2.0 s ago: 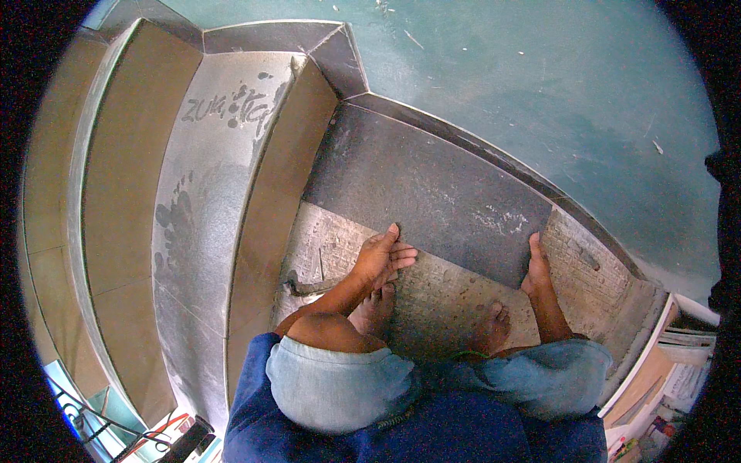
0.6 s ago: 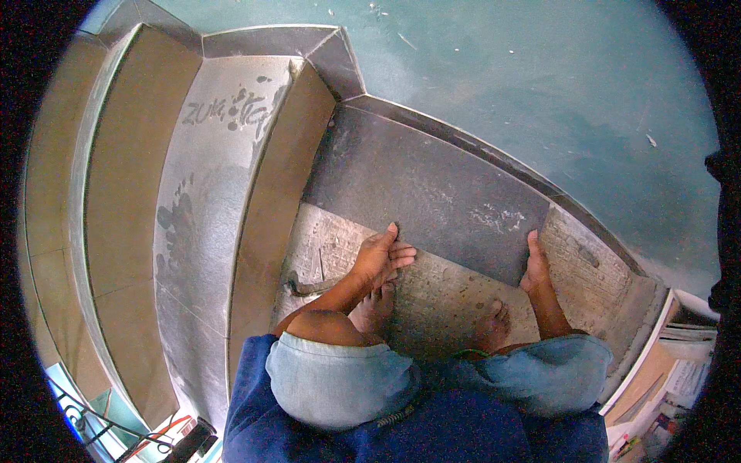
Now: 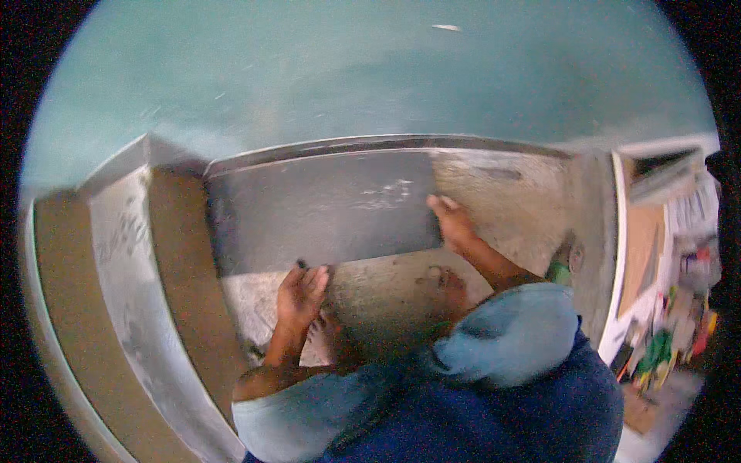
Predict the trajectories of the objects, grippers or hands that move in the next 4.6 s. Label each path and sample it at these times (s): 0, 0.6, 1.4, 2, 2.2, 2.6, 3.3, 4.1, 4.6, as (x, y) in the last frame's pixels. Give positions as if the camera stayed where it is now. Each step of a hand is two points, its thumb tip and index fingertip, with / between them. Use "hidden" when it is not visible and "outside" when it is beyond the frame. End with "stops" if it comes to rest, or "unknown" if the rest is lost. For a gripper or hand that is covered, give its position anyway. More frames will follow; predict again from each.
green angle grinder: (560, 266) (560, 266) (514, 240) (472, 219) (343, 224) (272, 250) (257, 268) (263, 260) (268, 257)
dark gray rectangular tile: (324, 210) (309, 203) stops
left hand: (300, 267)/(311, 266) (290, 267)/(302, 274) (310, 283)/(322, 291) (353, 297)/(362, 277) (314, 288)/(326, 250) (256, 258)/(277, 239) (359, 325)/(340, 303) (358, 315)/(349, 302) (361, 321)/(358, 303)
right hand: (432, 200)/(433, 202) (431, 215)/(442, 219) (432, 287)/(435, 273) (484, 263)/(479, 221) (379, 268)/(363, 231) (312, 282)/(298, 239) (293, 294)/(294, 289) (304, 286)/(307, 294) (316, 284)/(314, 289)

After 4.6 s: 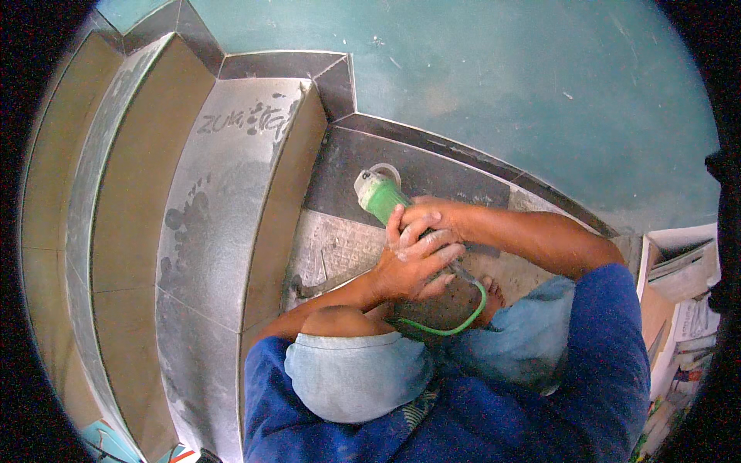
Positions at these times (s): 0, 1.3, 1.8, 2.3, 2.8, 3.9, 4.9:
left hand: (447, 274)/(457, 253) (449, 265)/(450, 242) (444, 266)/(450, 242) (445, 267)/(451, 246) (444, 267)/(450, 245) (374, 203)/(388, 207) (427, 270)/(439, 248)
right hand: (411, 239)/(406, 244) (395, 225)/(395, 233) (395, 223)/(393, 229) (397, 227)/(394, 235) (395, 227)/(394, 236) (395, 242)/(402, 210) (384, 208)/(397, 221)

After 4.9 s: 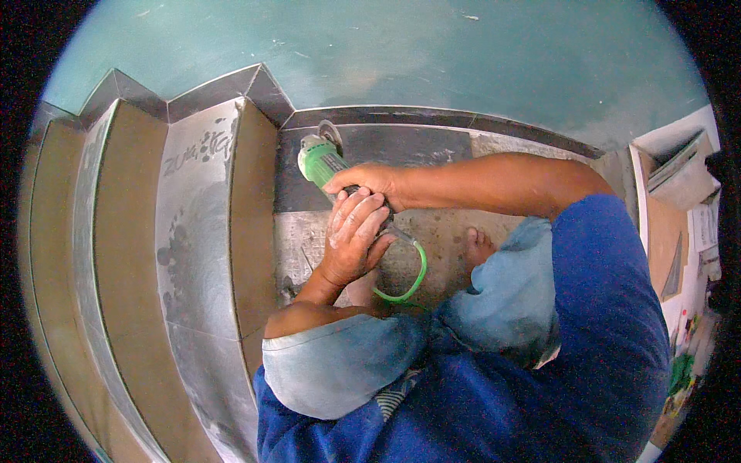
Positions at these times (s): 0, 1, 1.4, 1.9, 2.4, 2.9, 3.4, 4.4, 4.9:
green angle grinder: (326, 167) (341, 177) (346, 175) (335, 161) (325, 155) (323, 157) (315, 149) stops
left hand: (388, 236)/(388, 210) (379, 236)/(367, 214) (341, 182)/(352, 177) (335, 164)/(344, 159) (319, 188)/(314, 199) (322, 161)/(322, 163) (313, 153)/(312, 153) (309, 156)/(309, 158) (309, 153)/(306, 156)
right hand: (329, 189)/(345, 197) (347, 197)/(353, 199) (366, 208)/(362, 184) (376, 189)/(368, 150) (366, 166)/(354, 145) (364, 162)/(353, 145) (352, 154)/(342, 139) stops

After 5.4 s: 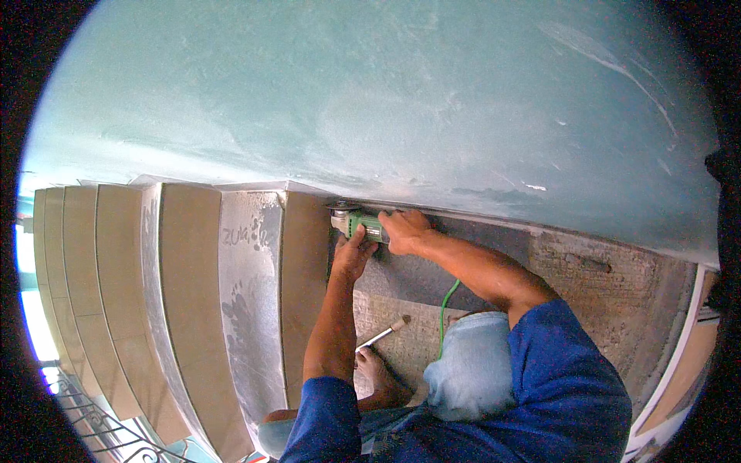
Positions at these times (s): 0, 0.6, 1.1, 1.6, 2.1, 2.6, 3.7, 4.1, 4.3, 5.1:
green angle grinder: (364, 226) (363, 226) (366, 223) (374, 216) (373, 216) (377, 211) stops
left hand: (362, 229)/(358, 225) (361, 228)/(360, 225) (368, 225)/(365, 224) (380, 217)/(374, 217) (375, 216)/(368, 214) (386, 211)/(376, 213) stops

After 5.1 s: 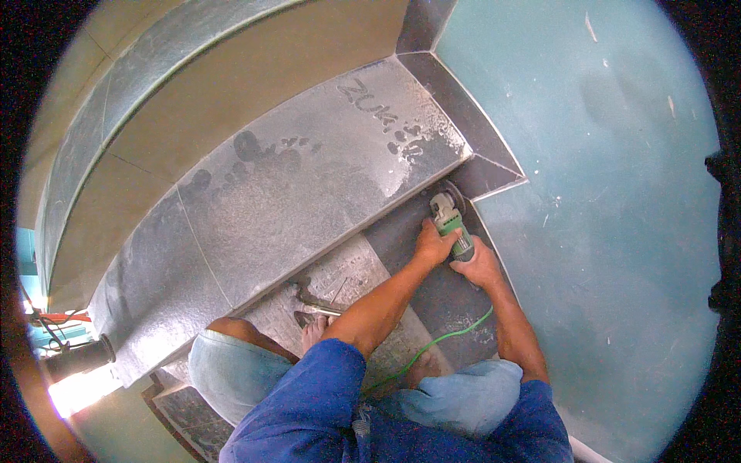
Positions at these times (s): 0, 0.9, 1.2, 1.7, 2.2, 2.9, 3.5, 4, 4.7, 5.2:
green angle grinder: (452, 225) (451, 224) (450, 223) (450, 222) (449, 222) (448, 221) (449, 221) (448, 221) (461, 254) (482, 354)
left hand: (458, 231)/(435, 218) (457, 230)/(437, 219) (458, 229)/(437, 219) (456, 229)/(440, 217) (457, 229)/(435, 217) (456, 228)/(432, 215) (455, 228)/(433, 215) (456, 227)/(433, 216) (463, 258)/(442, 246) (468, 368)/(462, 339)
right hand: (455, 264)/(468, 240) (455, 263)/(466, 241) (456, 263)/(467, 241) (455, 263)/(467, 242) (455, 262)/(468, 242) (455, 262)/(466, 243) (455, 261)/(467, 240) (455, 261)/(466, 239) (463, 291)/(477, 264) (461, 375)/(469, 356)

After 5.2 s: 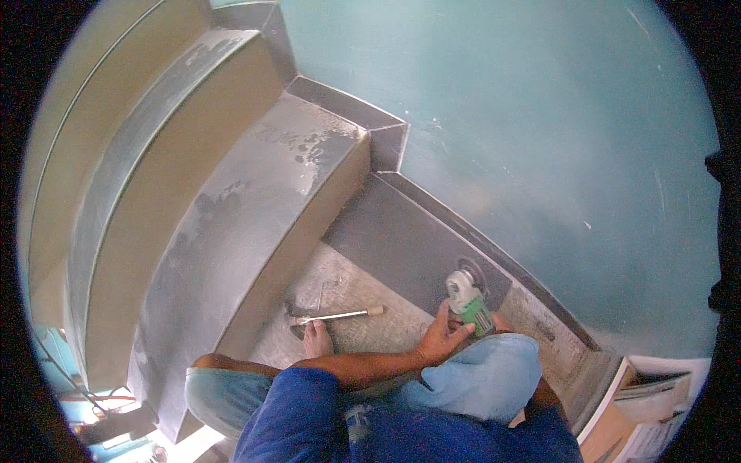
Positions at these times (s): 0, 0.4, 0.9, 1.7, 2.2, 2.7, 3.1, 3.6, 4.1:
green angle grinder: (470, 304) (530, 340) (542, 351) (553, 387) (547, 381) stops
dark gray rectangular tile: (411, 245) (411, 245) (411, 245) (411, 245) (411, 245) (411, 245) (411, 245) (411, 245) (424, 257)
left hand: (470, 326)/(456, 302) (491, 374)/(499, 352) (490, 383)/(501, 362) (471, 353)/(481, 331) (477, 352)/(485, 335) (475, 339)/(481, 322) (467, 315)/(463, 309) (437, 311)/(434, 317) (409, 309)/(401, 310)
right hand: (470, 337)/(472, 316) (497, 346)/(499, 339) (514, 363)/(510, 362) (523, 391)/(529, 400) (519, 387)/(540, 396) (516, 386)/(540, 391) (519, 392)/(534, 398) (490, 333)/(497, 327) (488, 310)/(493, 312)

